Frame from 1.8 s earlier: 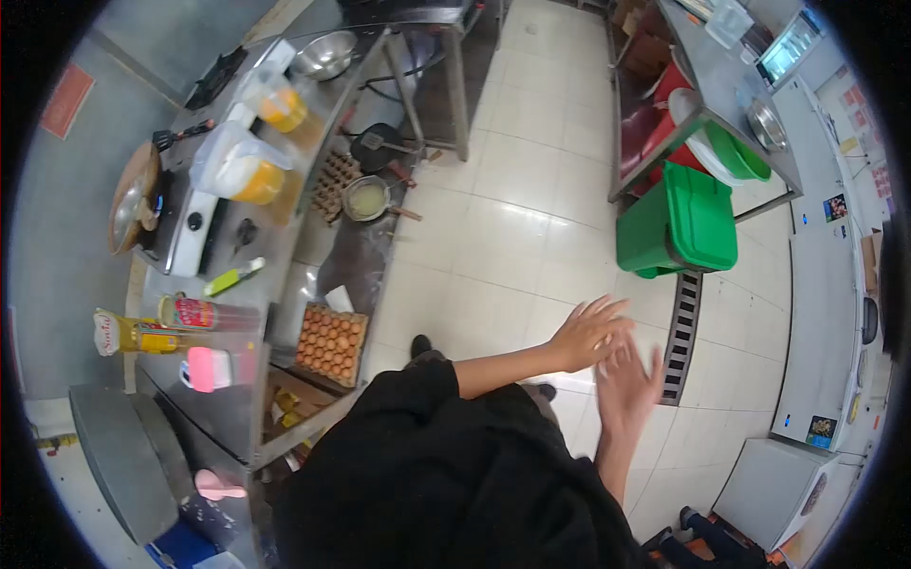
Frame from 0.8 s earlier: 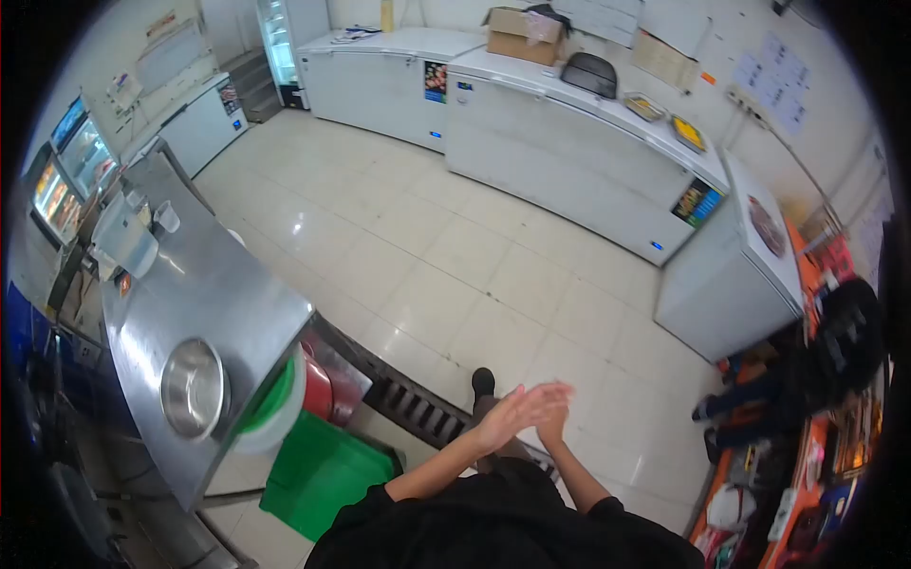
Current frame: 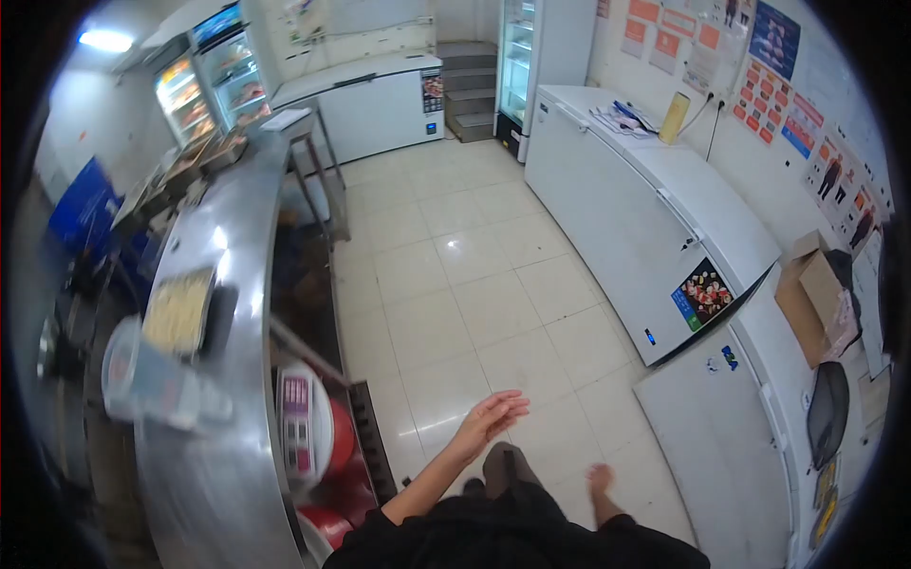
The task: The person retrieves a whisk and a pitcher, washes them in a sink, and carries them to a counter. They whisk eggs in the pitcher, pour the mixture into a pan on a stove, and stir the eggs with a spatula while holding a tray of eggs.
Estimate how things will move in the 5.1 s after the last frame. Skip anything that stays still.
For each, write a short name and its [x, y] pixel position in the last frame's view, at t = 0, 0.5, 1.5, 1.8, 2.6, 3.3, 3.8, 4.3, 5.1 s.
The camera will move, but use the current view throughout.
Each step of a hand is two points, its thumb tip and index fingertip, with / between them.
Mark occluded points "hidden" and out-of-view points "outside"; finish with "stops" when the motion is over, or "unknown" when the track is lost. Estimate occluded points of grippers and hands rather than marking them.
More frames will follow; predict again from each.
left hand: [498, 402]/[512, 393] [386, 295]/[382, 297] [346, 140]/[345, 143] [342, 139]/[340, 141] [304, 132]/[304, 134] [187, 177]/[186, 179] [166, 195]/[166, 197] [154, 186]/[154, 187] [181, 141]/[181, 142]
right hand: [601, 466]/[596, 463] [505, 242]/[513, 241] [397, 99]/[400, 99] [331, 67]/[333, 66] [246, 101]/[248, 101] [183, 149]/[185, 150] [174, 168]/[173, 169] [191, 158]/[192, 158] [201, 151]/[204, 151]

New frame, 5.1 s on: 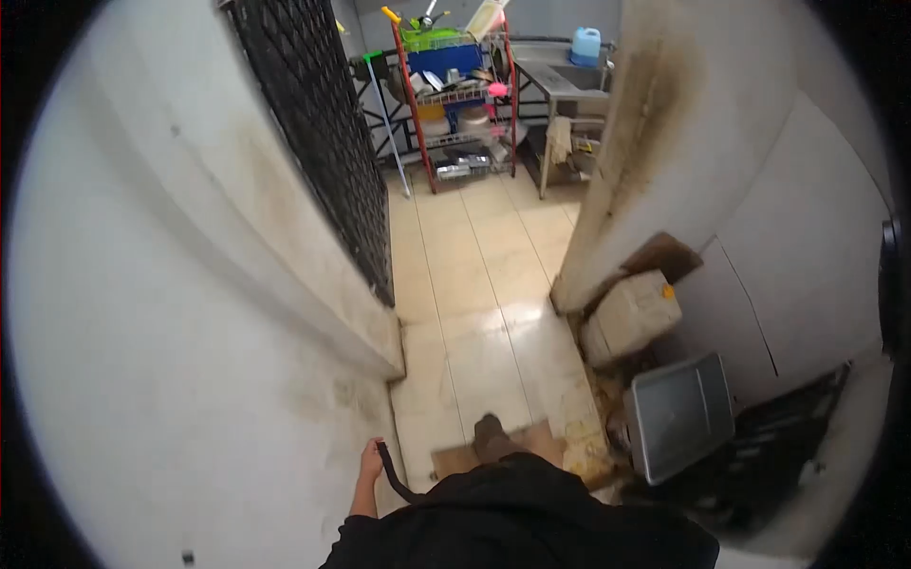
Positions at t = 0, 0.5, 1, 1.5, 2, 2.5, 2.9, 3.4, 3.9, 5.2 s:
large steel balloon whisk: hidden hidden hidden [399, 16] outside [541, 1] outside [414, 12] hidden hidden
white plastic rice paddle: hidden hidden hidden hidden hidden hidden hidden hidden [528, 20] [646, 91]
left hand: [384, 445]/[381, 440] [404, 311]/[404, 315] [392, 159]/[389, 158] [388, 138]/[388, 139] [445, 85]/[448, 87] [515, 64]/[522, 66] [480, 72]/[482, 73] [441, 76]/[441, 77] [494, 73]/[495, 73] [634, 77]/[633, 77]
right hand: [601, 526]/[606, 519] [483, 138]/[480, 140] [430, 16]/[430, 15] [396, 13]/[396, 9] outside outside outside [408, 5]/[408, 5] outside [661, 94]/[660, 93]

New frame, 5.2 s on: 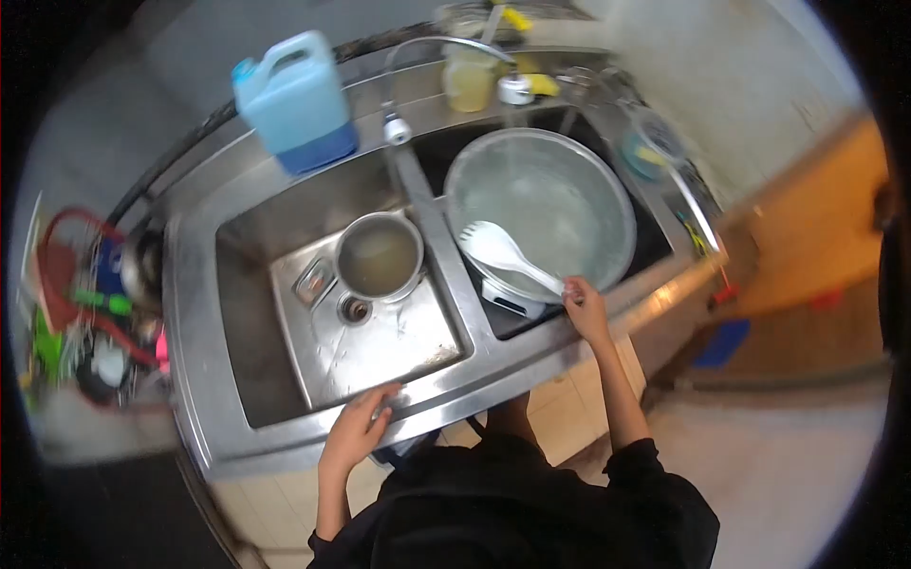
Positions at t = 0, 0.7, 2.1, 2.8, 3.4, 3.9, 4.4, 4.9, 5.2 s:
smaller steel whisk: [488, 34] [488, 34] [483, 42] [638, 99] [578, 240] [592, 212] [535, 246] [557, 219] [587, 200]
white plastic rice paddle: [512, 257] [541, 239] [594, 251] stops
yellow and green sponge: hidden [645, 159] [645, 159] [645, 159] [645, 159] [645, 159] [645, 159] [657, 157] [646, 131]
left hand: [389, 411]/[394, 388] [495, 331]/[487, 310] [524, 316]/[508, 298] [430, 238]/[428, 235] [413, 132]/[406, 135] [564, 214]/[575, 228] [529, 223]/[540, 232] [556, 212]/[565, 215] [595, 201]/[593, 202]
right hand: [561, 299]/[564, 282] [558, 242]/[557, 238] [473, 22]/[482, 30] [662, 79]/[656, 93] [611, 243]/[609, 245] [624, 243]/[617, 234] [669, 138]/[665, 131] [652, 137]/[649, 133] [665, 141]/[655, 110]

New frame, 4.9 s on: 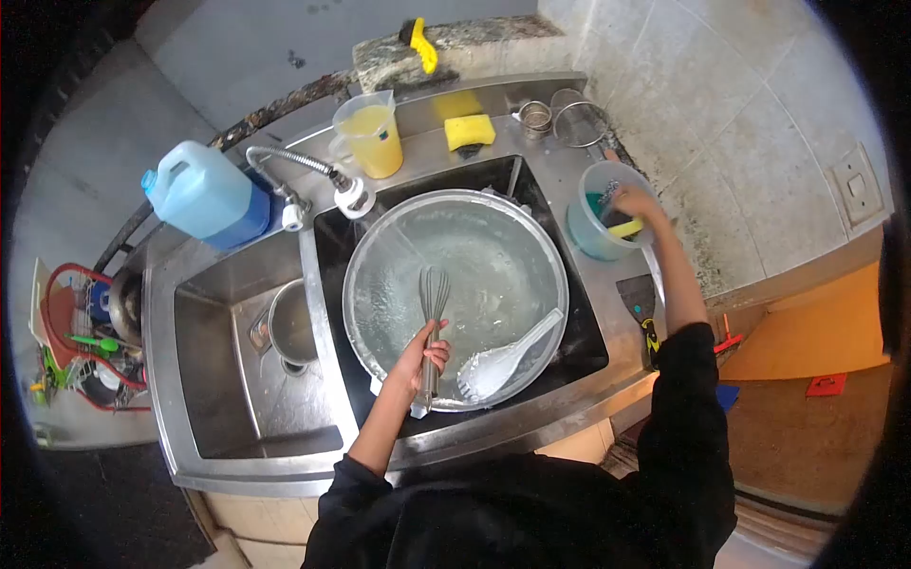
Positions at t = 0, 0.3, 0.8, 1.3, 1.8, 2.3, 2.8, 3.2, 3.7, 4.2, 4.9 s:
smaller steel whisk: [431, 333] [441, 334] [442, 349] [429, 343] [418, 368] [386, 337] [382, 350] [332, 358] [332, 372] [321, 384] [329, 402]
clear plastic pitcher: [370, 135] [370, 135] [370, 135] [370, 135] [370, 135] [370, 135] [370, 135] [370, 135] [371, 135] [400, 151] [529, 220]
yellow and green sponge: [623, 226] [556, 226] [478, 247] [432, 314] [460, 289] [403, 314] [415, 354] [581, 213] [604, 203] stops
left hand: [431, 325]/[446, 327] [447, 339]/[459, 332] [452, 371]/[443, 352] [420, 372]/[416, 345] [411, 399]/[404, 368] [386, 333]/[397, 330] [372, 342]/[392, 339] [332, 338]/[338, 349] [336, 358]/[341, 366] [331, 370]/[338, 383] [341, 390]/[349, 401]
right hand: [617, 200]/[616, 191] [583, 247]/[573, 194] [467, 256]/[503, 233] [443, 340]/[427, 323] [440, 286]/[433, 293] [398, 311]/[396, 319] [425, 395]/[420, 368] [561, 243]/[581, 218] [368, 188]/[363, 167] [424, 142]/[420, 145] [507, 166]/[519, 180]

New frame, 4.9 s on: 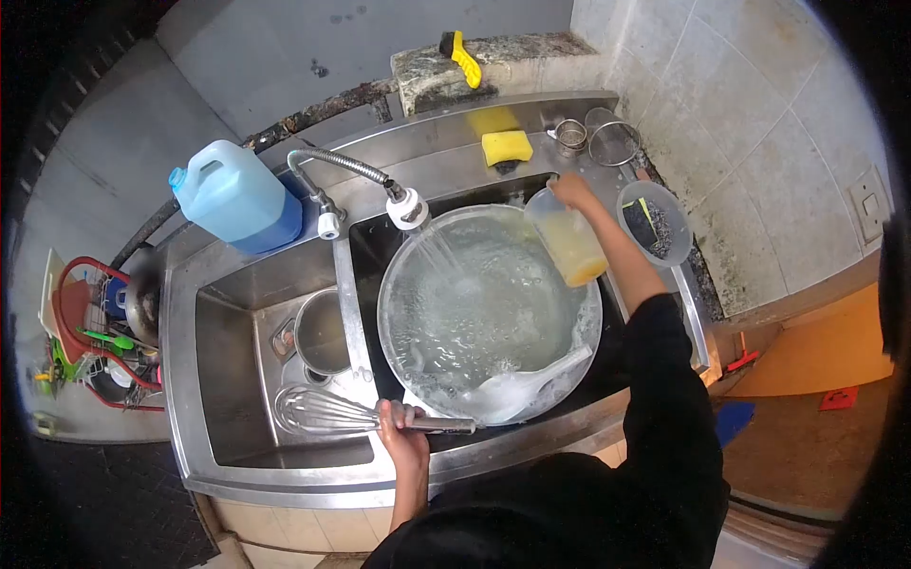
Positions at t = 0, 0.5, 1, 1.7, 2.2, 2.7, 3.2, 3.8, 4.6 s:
smaller steel whisk: [370, 417] [377, 422] [348, 435] [333, 455] [336, 441] [333, 431] [423, 361] [354, 393] [448, 480]
clear plastic pitcher: [567, 236] [562, 228] [442, 280] [432, 274] [476, 276] [548, 220] [473, 326] [423, 366] [420, 441]
yellow and green sponge: [641, 222] [641, 222] [641, 222] [641, 222] [641, 222] [641, 222] [641, 222] [635, 211] [412, 418]
left hand: [384, 404]/[391, 416] [377, 417]/[382, 412] [349, 435]/[349, 426] [337, 456]/[337, 449] [342, 442]/[340, 434] [355, 424]/[365, 413] [455, 362]/[456, 344] [403, 413]/[391, 403] [438, 471]/[437, 455]
right hand: [549, 182]/[560, 197] [536, 177]/[556, 186] [471, 233]/[486, 259] [468, 232]/[476, 254] [501, 212]/[514, 234] [545, 175]/[547, 180] [486, 365]/[474, 345] [632, 231]/[634, 202] [420, 428]/[411, 411]

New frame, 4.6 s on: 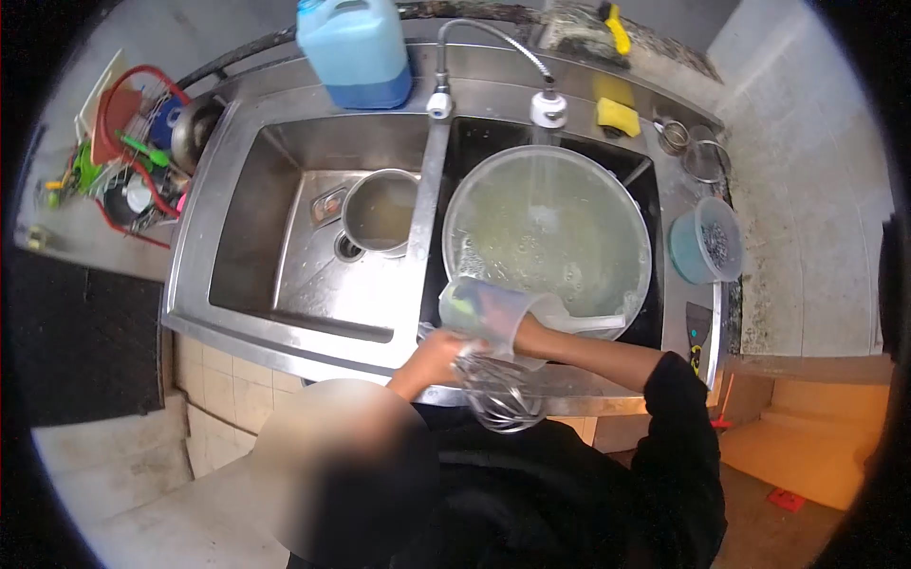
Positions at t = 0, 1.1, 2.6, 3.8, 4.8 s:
smaller steel whisk: [484, 378] [496, 369] [470, 250] [501, 267] [504, 250]
clear plastic pitcher: [491, 317] [485, 311] [523, 268] [516, 231] [629, 227]
yellow and green sponge: [463, 306] [476, 294] [710, 228] stops
left hand: [475, 366]/[485, 347] [481, 356]/[500, 339] [495, 245]/[498, 252] [521, 270]/[519, 269] [516, 241]/[513, 242]
right hand: [475, 314]/[471, 296] [482, 310]/[476, 301] [633, 231]/[632, 219] [527, 240]/[527, 265] [610, 173]/[631, 185]

